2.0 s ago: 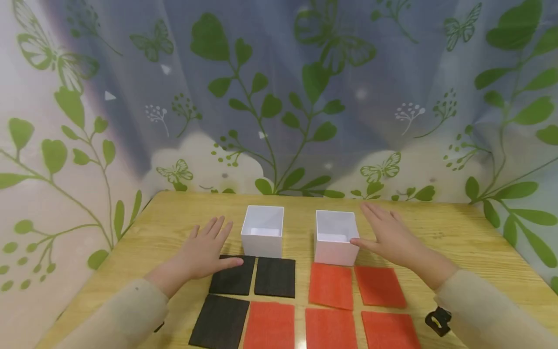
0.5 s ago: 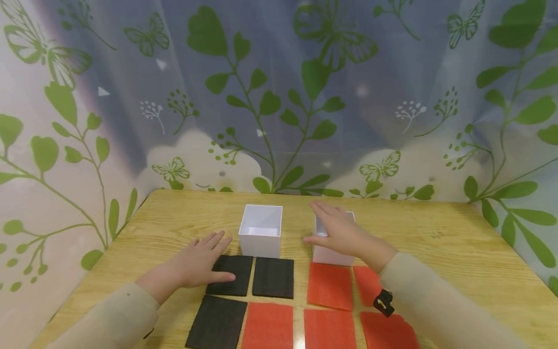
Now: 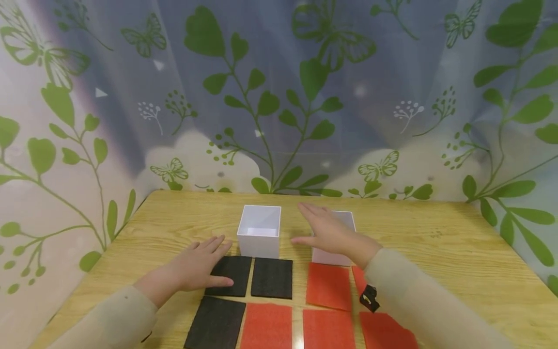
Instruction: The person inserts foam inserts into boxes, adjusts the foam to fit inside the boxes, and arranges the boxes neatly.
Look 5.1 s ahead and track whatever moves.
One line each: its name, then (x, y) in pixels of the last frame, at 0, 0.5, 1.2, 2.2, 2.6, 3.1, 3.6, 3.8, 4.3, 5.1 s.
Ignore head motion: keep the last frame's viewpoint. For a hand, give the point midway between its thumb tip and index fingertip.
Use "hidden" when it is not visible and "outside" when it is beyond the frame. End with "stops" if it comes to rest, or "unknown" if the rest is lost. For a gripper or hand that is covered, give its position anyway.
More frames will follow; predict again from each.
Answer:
left hand: (235, 256) (237, 261) (239, 264) (242, 271) (241, 272) (241, 273) (239, 277) (239, 278) (241, 277) (229, 271)
right hand: (294, 219) (280, 218) stops

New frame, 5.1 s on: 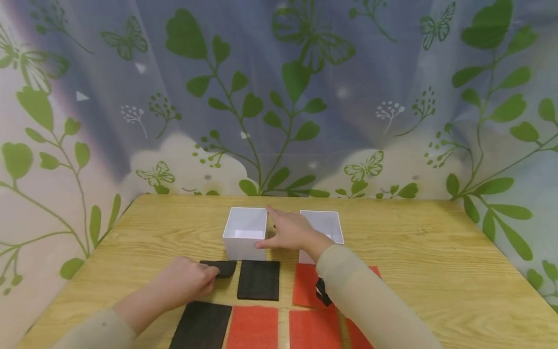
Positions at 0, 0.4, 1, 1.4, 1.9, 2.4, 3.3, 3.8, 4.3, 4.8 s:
black foam square: (216, 269) (212, 264) (203, 254) (195, 240) (208, 229) (224, 233) (231, 229) (234, 227) (235, 226) (240, 222)
left hand: (214, 274) (209, 262) (198, 248) (191, 237) (202, 227) (228, 238) (241, 247) (243, 236) (242, 234) (248, 221)

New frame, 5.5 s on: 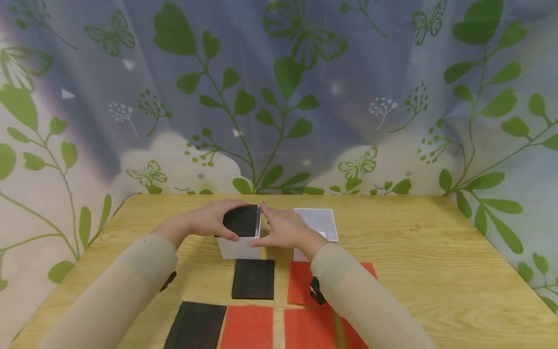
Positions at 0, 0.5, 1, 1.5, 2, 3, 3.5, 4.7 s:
left hand: (247, 218) (251, 217) (250, 216) (251, 217) (252, 217) (256, 214) (233, 222) (239, 241)

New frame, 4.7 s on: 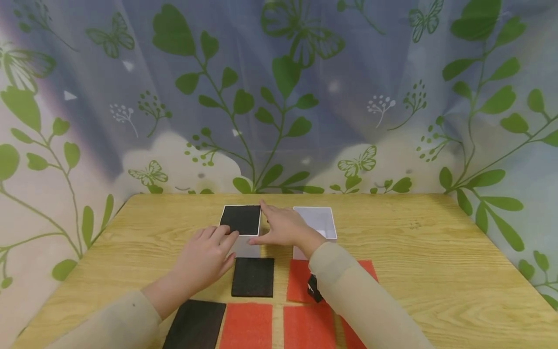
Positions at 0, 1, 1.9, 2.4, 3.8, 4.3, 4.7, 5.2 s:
black foam square: (241, 219) (241, 219) (250, 217) (255, 216) (251, 219) (253, 217) (246, 213) (246, 216)
left hand: (239, 239) (251, 241) (255, 211) (258, 210) (252, 211) (256, 215) stops

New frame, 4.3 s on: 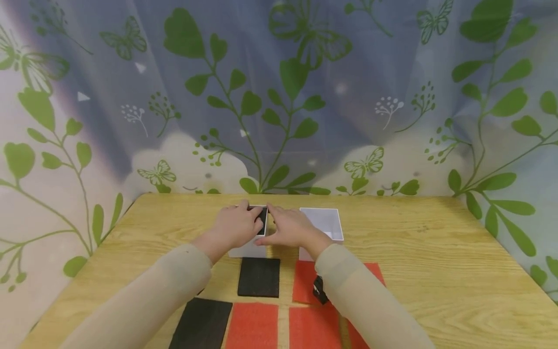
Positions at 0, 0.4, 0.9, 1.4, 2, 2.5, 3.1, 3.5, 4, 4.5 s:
black foam square: (260, 217) (252, 213) (253, 216) (249, 218) stops
left hand: (262, 215) (267, 211) (265, 214) (263, 229) (261, 236) (257, 239) (255, 240) (262, 239) (258, 238) (250, 235)

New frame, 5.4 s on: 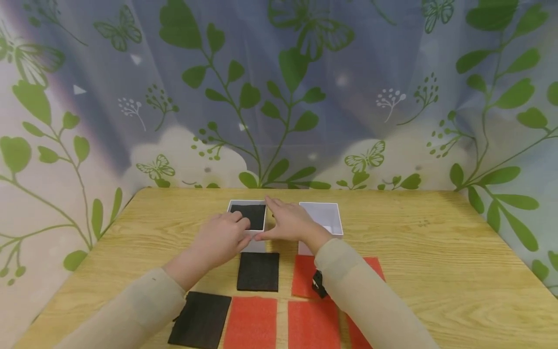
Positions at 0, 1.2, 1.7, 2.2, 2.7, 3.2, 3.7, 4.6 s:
left hand: (252, 231) (256, 232) (264, 223) (257, 225) (254, 232) (253, 238) (248, 248) (236, 270)

